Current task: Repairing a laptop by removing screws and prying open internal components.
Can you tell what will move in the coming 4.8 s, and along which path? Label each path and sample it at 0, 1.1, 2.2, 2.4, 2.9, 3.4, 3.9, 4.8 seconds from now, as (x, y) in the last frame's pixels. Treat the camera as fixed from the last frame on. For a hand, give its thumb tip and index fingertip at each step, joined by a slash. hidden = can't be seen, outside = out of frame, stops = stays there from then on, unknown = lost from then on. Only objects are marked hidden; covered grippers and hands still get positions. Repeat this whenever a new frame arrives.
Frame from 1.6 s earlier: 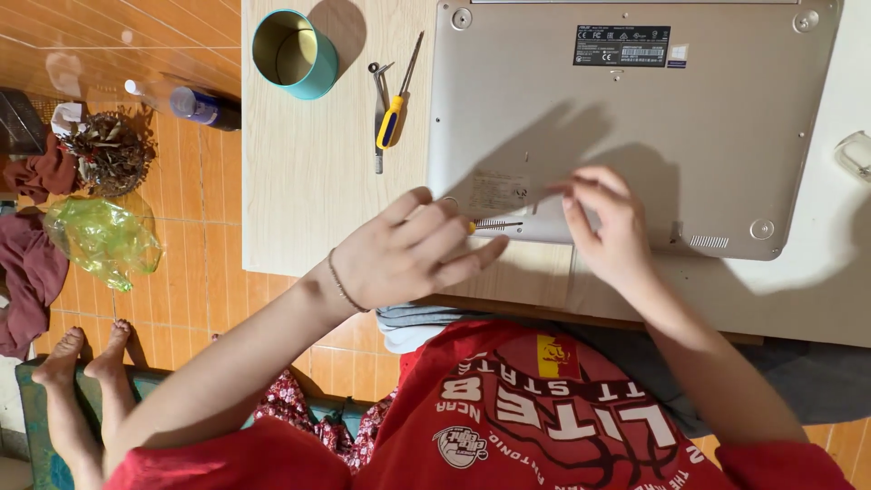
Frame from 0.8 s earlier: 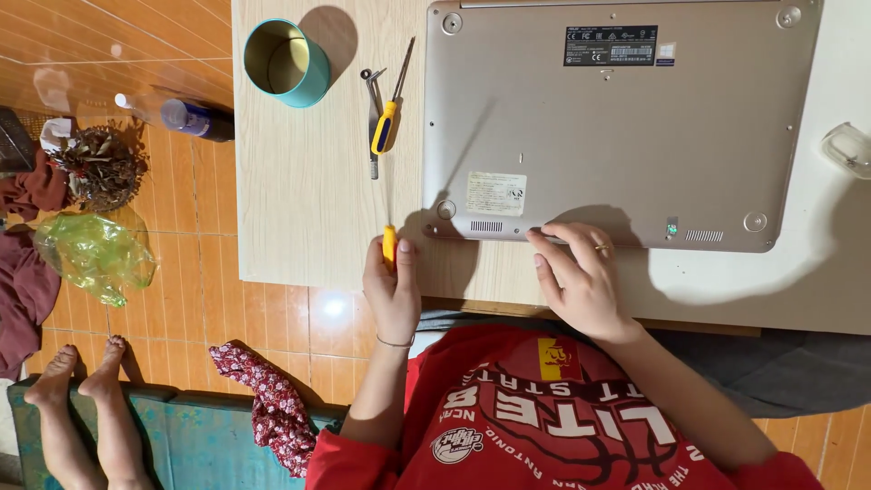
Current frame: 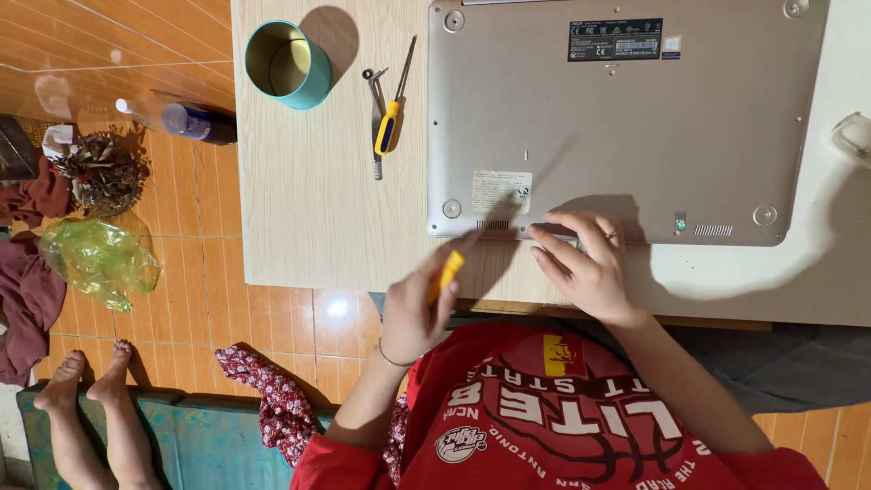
yellow and red screwdriver: (455, 260) (479, 297) (447, 279) (446, 277) (470, 262) (480, 246) hidden hidden
left hand: (447, 276)/(438, 247) (475, 310)/(474, 289) (441, 299)/(440, 279) (440, 296)/(439, 276) (469, 274)/(460, 257) (491, 250)/(466, 253) (528, 249)/(520, 235) (562, 248)/(609, 210)
right hand: (534, 248)/(532, 230) (546, 243)/(539, 227) (539, 253)/(522, 232) (535, 255)/(522, 233) (535, 255)/(528, 236) (537, 255)/(526, 232) (525, 261)/(533, 241) (565, 227)/(561, 202)

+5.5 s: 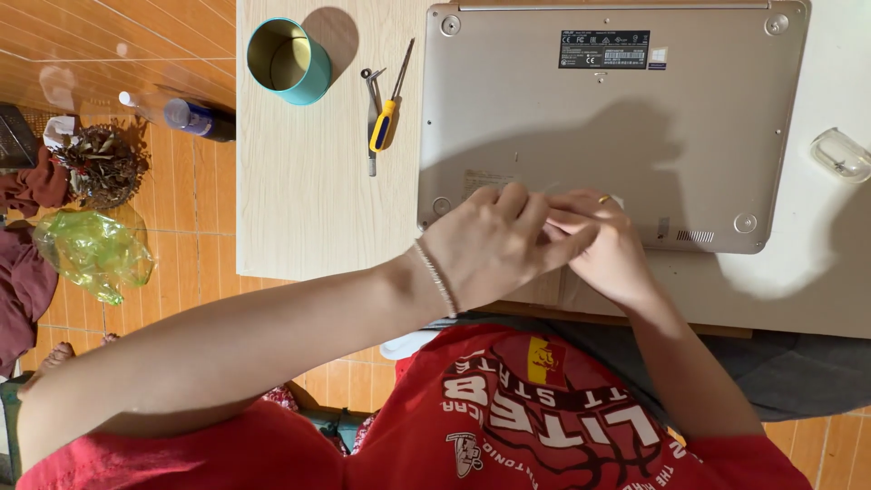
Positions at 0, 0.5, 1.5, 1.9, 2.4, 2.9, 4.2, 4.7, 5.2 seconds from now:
silver laptop: (608, 125) (608, 125) (607, 131) (668, 118) (666, 76) (504, 39) (392, 23) (644, 18) (628, 159)
yellow and red screwdriver: hidden (393, 195) (354, 207) stops
left hand: (526, 237)/(582, 210) (382, 216)/(392, 187) (465, 226)/(422, 194) (500, 235)/(473, 196) (485, 211)/(509, 162) (433, 199)/(463, 148) (466, 188)/(478, 190) (524, 180)/(487, 111) (464, 241)/(465, 195)
right hand: (549, 231)/(537, 211) (560, 244)/(560, 223) (762, 224)/(761, 237) unknown

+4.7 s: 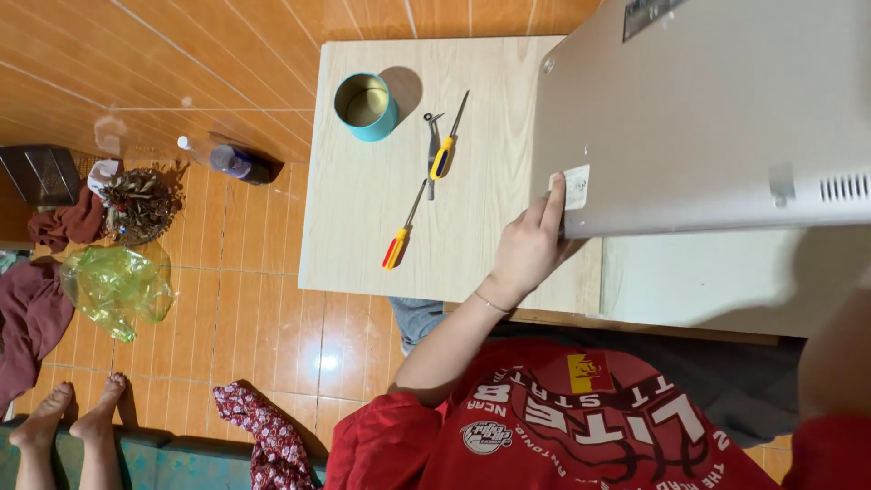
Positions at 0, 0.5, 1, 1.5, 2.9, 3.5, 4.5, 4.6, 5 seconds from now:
silver laptop: (694, 109) (672, 220) (631, 225) (631, 214) (627, 226) (623, 209) stops
yellow and red screwdriver: (403, 233) (403, 233) (403, 233) (403, 233) (403, 233) (403, 233) (515, 211) (604, 171) (601, 187)
small clear plastic container: (863, 219) (863, 219) (863, 219) (863, 219) (863, 219) (867, 223) (694, 179) stops
left hand: (581, 234)/(555, 173) (524, 287)/(530, 244) (527, 266)/(519, 255) (389, 55)/(397, 91) (573, 316)/(587, 271) (543, 272)/(544, 230) (535, 226)/(534, 208) (597, 207)/(638, 166) (597, 160)/(596, 168)

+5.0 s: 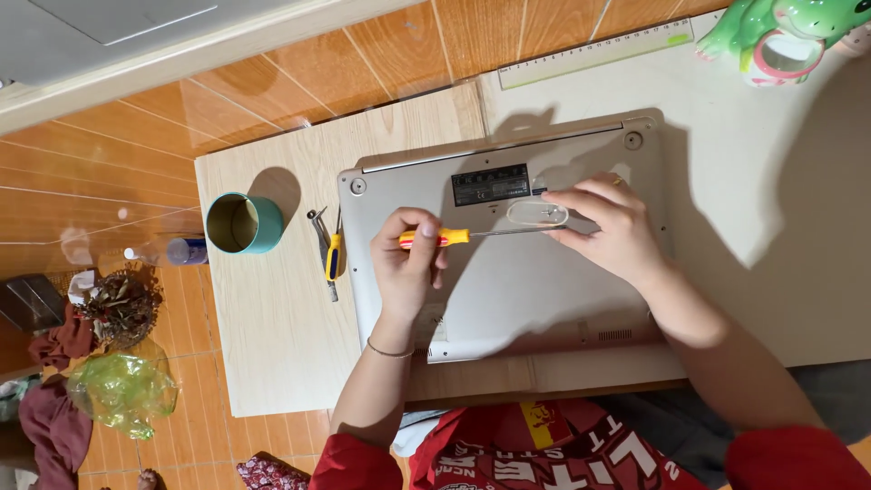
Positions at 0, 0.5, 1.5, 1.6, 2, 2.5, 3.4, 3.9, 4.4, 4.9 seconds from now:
silver laptop: (506, 245) (506, 245) (506, 245) (506, 245) (506, 245) (506, 245) (505, 229) (515, 224) (502, 233) (491, 225)
yellow and red screwdriver: (460, 235) (481, 259) (479, 248) (477, 248) (460, 247) (456, 243) (410, 274) (392, 288) (380, 313) (368, 353)
small clear plastic container: (536, 214) (536, 208) (536, 207) (536, 206) (571, 186) (733, 194) (739, 188) stops
tiny screw: hidden hidden hidden hidden (546, 218) (547, 215) (498, 243) (476, 258) (462, 284) (443, 325)
left hand: (432, 223)/(436, 228) (482, 261)/(459, 261) (475, 252)/(453, 250) (470, 248)/(450, 250) (444, 244)/(430, 250) (436, 237)/(421, 242) (386, 270)/(376, 274) (366, 281)/(362, 290) (353, 308)/(354, 317) (345, 347)/(346, 357)
right hand: (548, 226)/(550, 196) (546, 222)/(551, 192) (544, 223)/(550, 192) (544, 223)/(550, 192) (574, 209)/(583, 172) (729, 223)/(754, 198) (674, 319)/(681, 305) (652, 318)/(664, 304) (551, 340)/(554, 300) (558, 320)/(569, 288)

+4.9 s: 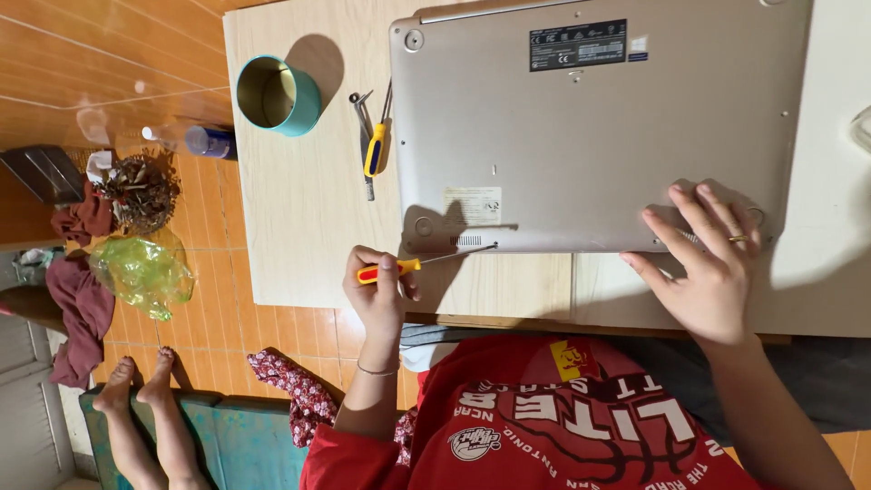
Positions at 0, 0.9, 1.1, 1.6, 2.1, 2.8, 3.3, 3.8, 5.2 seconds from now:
yellow and red screwdriver: (410, 265) (417, 269) (416, 267) (394, 263) (381, 241) (433, 282) (441, 276) hidden hidden
left hand: (387, 255)/(386, 266) (398, 259)/(396, 269) (398, 259)/(396, 267) (372, 257)/(375, 265) (372, 251)/(375, 237) (433, 293)/(423, 282) (446, 286)/(430, 280) (468, 280)/(460, 285) (493, 293)/(506, 243)
right hand: (626, 253)/(648, 218) (541, 270)/(526, 252) (536, 274)/(524, 249) (503, 279)/(496, 246) (510, 265)/(492, 240) (511, 256)/(497, 241) (510, 257)/(494, 240) (509, 257)/(503, 243) (467, 121)/(468, 96)

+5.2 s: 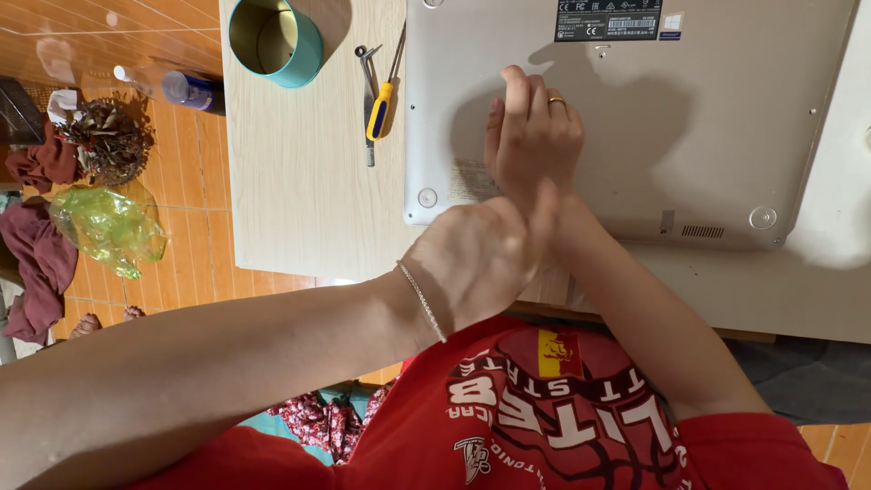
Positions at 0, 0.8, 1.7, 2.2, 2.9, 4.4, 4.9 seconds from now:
left hand: (515, 285)/(534, 234) (506, 267)/(539, 202) (526, 250)/(575, 219) (528, 276)/(524, 267) (499, 285)/(503, 273) (538, 176)/(499, 176) (483, 197)/(475, 203)
right hand: (503, 99)/(509, 72) (495, 105)/(510, 78) (497, 101)/(510, 72) (492, 104)/(509, 76) (519, 151)/(518, 98) (519, 119)/(522, 56) (517, 119)/(525, 58)

